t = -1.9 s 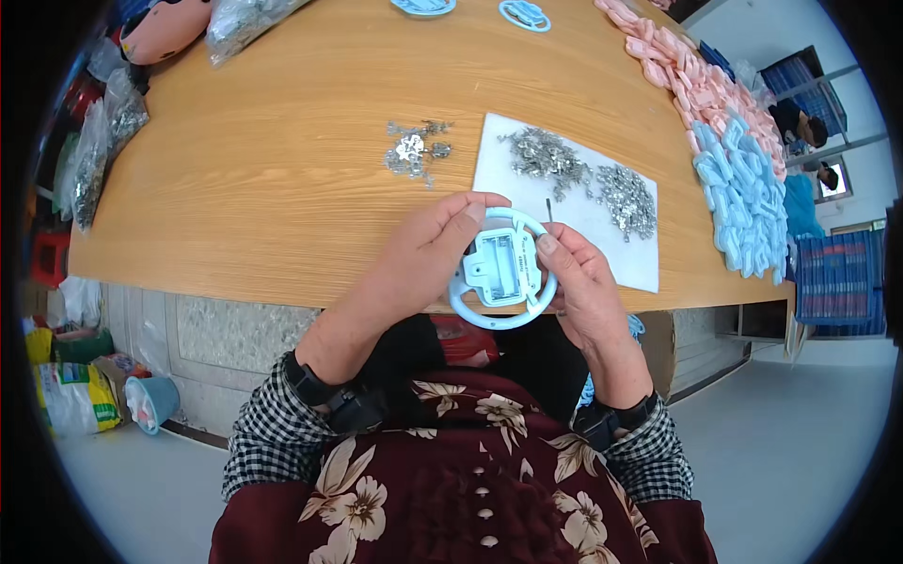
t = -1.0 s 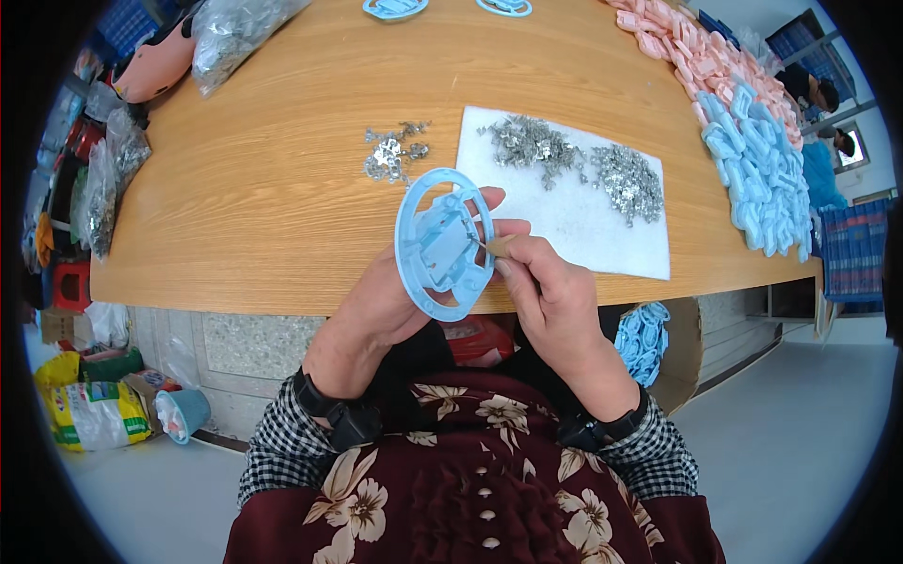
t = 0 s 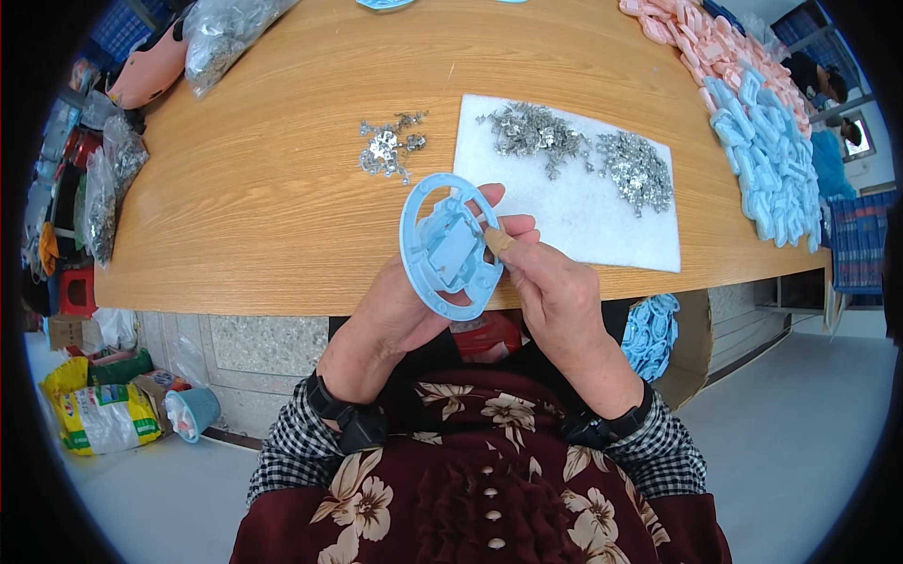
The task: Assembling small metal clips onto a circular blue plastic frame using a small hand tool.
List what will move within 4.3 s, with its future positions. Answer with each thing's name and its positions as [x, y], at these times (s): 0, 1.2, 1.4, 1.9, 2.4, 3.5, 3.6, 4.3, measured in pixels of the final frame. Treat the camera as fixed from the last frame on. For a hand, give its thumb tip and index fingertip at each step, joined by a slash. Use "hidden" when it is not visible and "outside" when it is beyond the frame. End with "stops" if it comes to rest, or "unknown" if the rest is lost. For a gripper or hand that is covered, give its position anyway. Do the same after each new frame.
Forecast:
light blue plastic steering wheel frame: [450, 247] [459, 272] [480, 290] [612, 292] hidden hidden hidden hidden
light blue plastic steering wheel frame: [384, 1] [384, 1] [384, 1] [384, 1] [384, 1] [504, 93] [517, 125] [435, 285]
small thin screwdriver: [485, 240] [554, 237] [573, 230] [685, 283] hidden hidden hidden [459, 166]
left hand: [461, 212]/[500, 195] [464, 265]/[504, 194] [492, 241]/[532, 230] [518, 257]/[548, 259] [538, 239]/[551, 233] [490, 44]/[495, 63] [504, 77]/[507, 95] [420, 221]/[449, 234]
right hand: [511, 265]/[500, 244] [535, 251]/[532, 226] [542, 256]/[530, 254] [660, 297]/[650, 306] [726, 346]/[712, 342] [658, 235]/[660, 220] [654, 237]/[655, 221] [471, 179]/[469, 160]

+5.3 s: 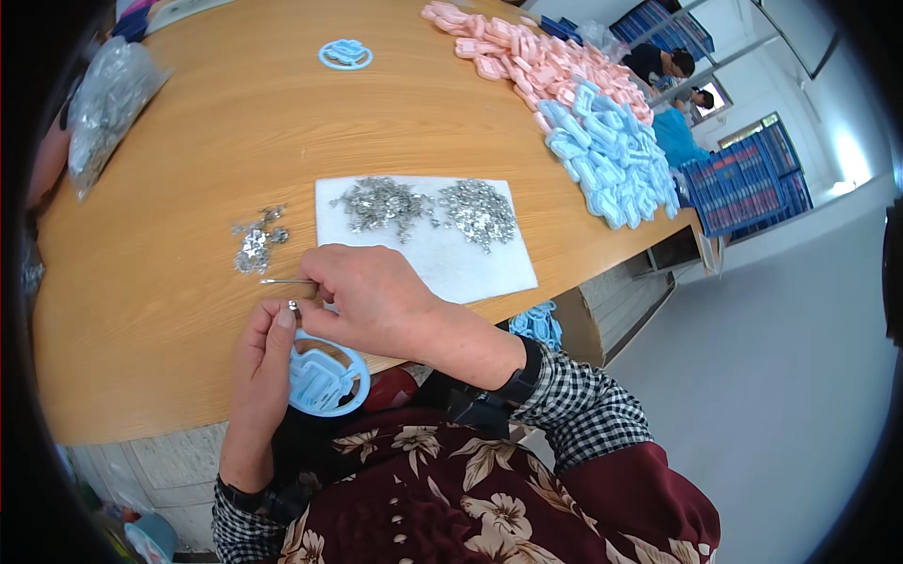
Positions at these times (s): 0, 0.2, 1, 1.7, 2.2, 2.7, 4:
light blue plastic steering wheel frame: [322, 375] [324, 370] [335, 364] [337, 310] [332, 270] [354, 302] [359, 310]
small thin screwdriver: [284, 282] [300, 285] [344, 274] [356, 281] [402, 260] [432, 264] [409, 265]
small metal clip: [292, 305] [300, 304] [339, 312] [349, 283] [373, 293] [388, 277] hidden
left hand: [285, 309]/[302, 312] [294, 313]/[306, 316] [326, 312]/[328, 318] [301, 278]/[312, 273] [289, 279]/[288, 250] [355, 324]/[340, 275] [357, 316]/[344, 276]
right hand: [306, 308]/[321, 288] [320, 313]/[336, 296] [353, 313]/[358, 313] [368, 290]/[369, 283] [385, 299]/[384, 298] [405, 285]/[402, 279] [388, 284]/[377, 263]

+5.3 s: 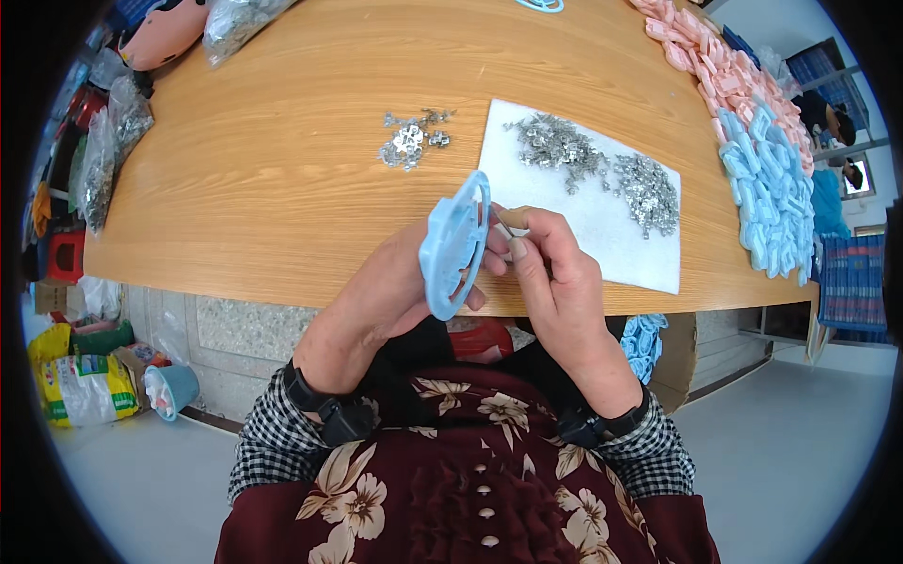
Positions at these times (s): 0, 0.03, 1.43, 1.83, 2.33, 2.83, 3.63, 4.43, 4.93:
light blue plastic steering wheel frame: [456, 245] [459, 246] [481, 234] [447, 226] [453, 228] [500, 283] [478, 241] stops
small thin screwdriver: [505, 233] [508, 230] [529, 208] [500, 224] [521, 231] [543, 238] hidden [516, 202] [491, 216]
small metal clip: hidden hidden hidden hidden hidden hidden [618, 192] [502, 219] hidden
left hand: [466, 216]/[500, 218] [468, 217]/[500, 216] [457, 206]/[469, 202] [436, 191]/[494, 186] [461, 204]/[509, 195] [516, 268]/[529, 216] [470, 193]/[481, 187] [465, 208]/[471, 182] [461, 217]/[468, 190]
right hand: [519, 243]/[512, 222] [521, 243]/[514, 222] [539, 236]/[534, 213] [514, 247]/[505, 219] [478, 279]/[481, 239] [544, 279]/[529, 279] [619, 197]/[625, 196] [508, 227]/[519, 223] [498, 242]/[503, 225]

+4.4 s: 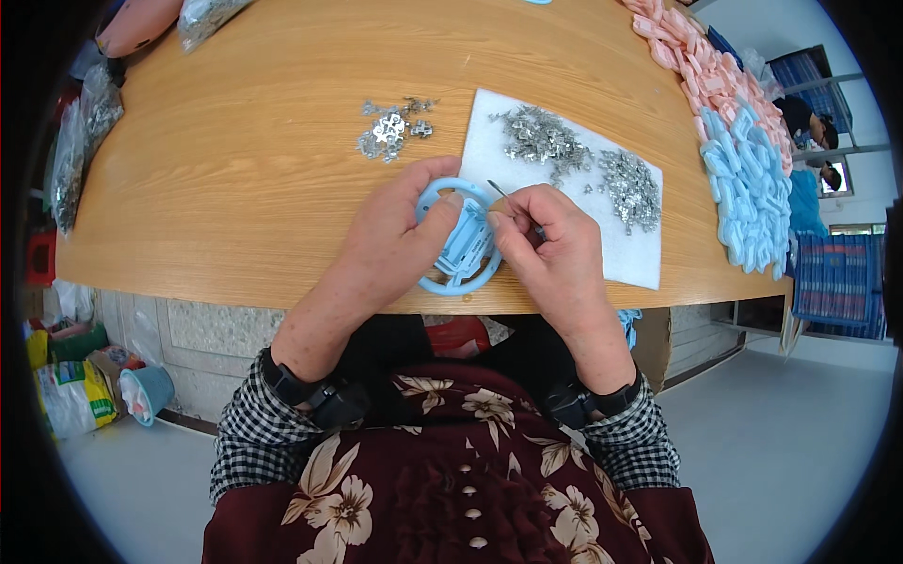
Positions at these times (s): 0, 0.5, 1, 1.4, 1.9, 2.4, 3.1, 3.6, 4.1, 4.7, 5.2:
light blue plastic steering wheel frame: [459, 237] [459, 243] [460, 243] [462, 244] [465, 244] [468, 245] [469, 241] [481, 254] [446, 239] [427, 252] [455, 274]
small thin screwdriver: [504, 196] [478, 211] hidden hidden hidden hidden [540, 193] [546, 197] [488, 234] [499, 234] [578, 159]
left hand: [450, 202]/[456, 174] [445, 211]/[452, 182] [452, 206]/[461, 186] [454, 206]/[462, 188] [450, 206]/[459, 191] [456, 209]/[459, 192] [459, 203]/[472, 182] [474, 236]/[490, 196] [451, 215]/[492, 199] [434, 229]/[477, 208] [422, 249]/[447, 214]
right hand: [495, 223]/[506, 219] [485, 238]/[490, 220] [525, 243]/[510, 211] [522, 252]/[503, 222] [525, 239]/[491, 207] [534, 241]/[503, 213] [531, 220]/[534, 196] [567, 221]/[533, 233] [501, 248]/[511, 249] [513, 243]/[513, 250] [571, 169]/[573, 153]

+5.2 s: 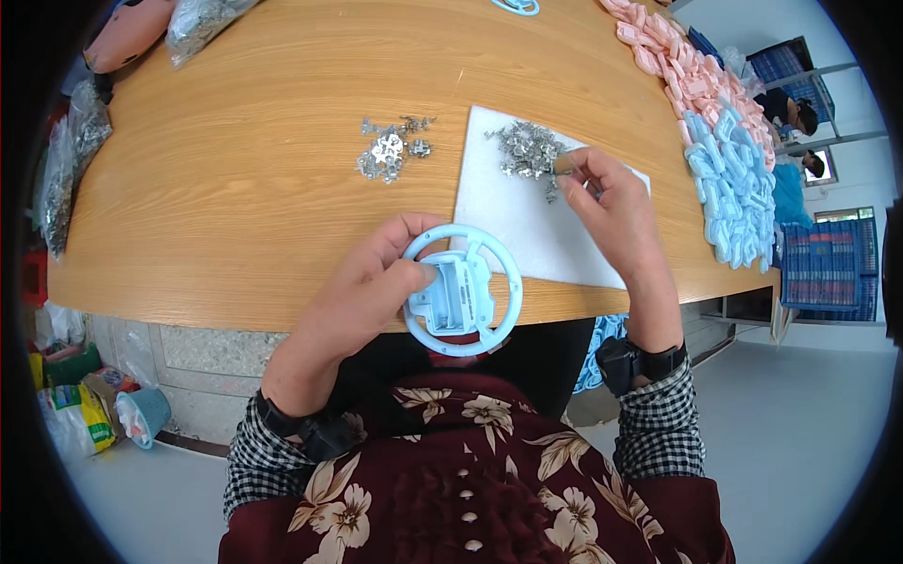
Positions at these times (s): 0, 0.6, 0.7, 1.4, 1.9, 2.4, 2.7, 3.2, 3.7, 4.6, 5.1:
light blue plastic steering wheel frame: [461, 290] [459, 284] [462, 282] [461, 294] [464, 337] [484, 315] [477, 304] [487, 288] [472, 277] [487, 282] [498, 287]
small thin screwdriver: [571, 173] [568, 197] [568, 197] [585, 191] [574, 199] [559, 209] [545, 192] [551, 193] [500, 236] [566, 228] [568, 226]
small metal clip: hidden [550, 197] [552, 202] [554, 207] [511, 262] [523, 242] [516, 231] [525, 226] hidden hidden hidden
left hand: [429, 269]/[450, 233] [439, 263]/[451, 233] [443, 264]/[455, 234] [450, 247]/[461, 232] [500, 256]/[510, 267] [512, 246]/[507, 254] [507, 235]/[499, 243] [500, 223]/[497, 229] [474, 212]/[475, 214] [478, 248]/[494, 222] [486, 264]/[502, 221]
right hand: [566, 183]/[567, 167] [561, 202]/[562, 186] [565, 204]/[564, 192] [563, 210]/[566, 197] [524, 269]/[531, 233] [538, 247]/[536, 247] [528, 234]/[522, 243] [537, 230]/[534, 238] [512, 260]/[523, 253] [535, 245]/[517, 249] [557, 243]/[544, 248]

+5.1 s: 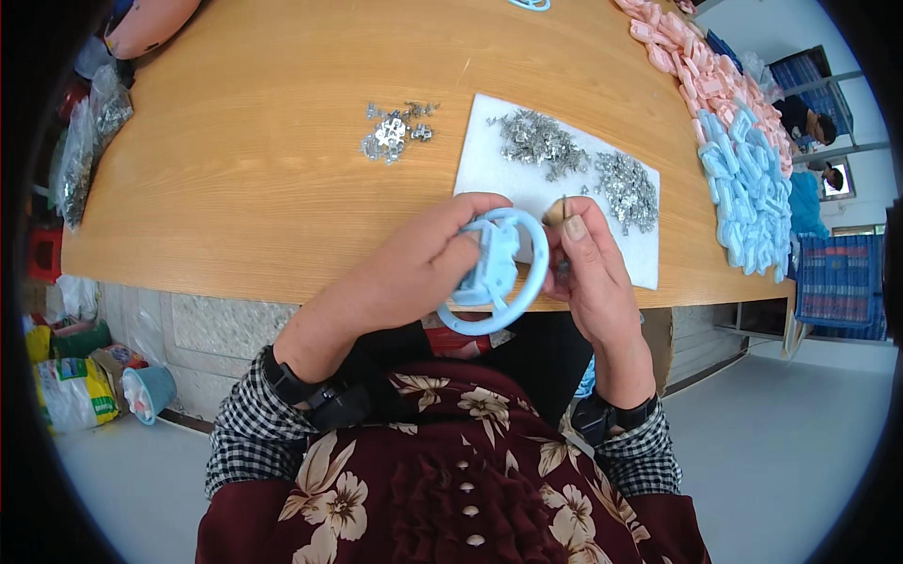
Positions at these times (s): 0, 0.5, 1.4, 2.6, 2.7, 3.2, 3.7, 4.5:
light blue plastic steering wheel frame: [492, 269] [453, 229] [458, 243] [496, 249] [496, 250] [495, 247] [500, 232] [490, 256]
small thin screwdriver: [564, 210] [488, 231] [494, 233] [557, 215] [556, 215] [552, 213] [571, 223] [532, 239]
left hand: [480, 245]/[500, 204] [461, 201]/[498, 191] [463, 210]/[504, 206] [509, 258]/[487, 177] [510, 259]/[487, 181] [508, 256]/[492, 193] [508, 224]/[491, 196] [504, 244]/[500, 229]
right hand: [552, 226]/[540, 232] [503, 247]/[511, 242] [501, 249]/[508, 248] [541, 237]/[539, 252] [537, 239]/[538, 253] [532, 239]/[540, 254] [553, 242]/[534, 232] [549, 255]/[555, 248]

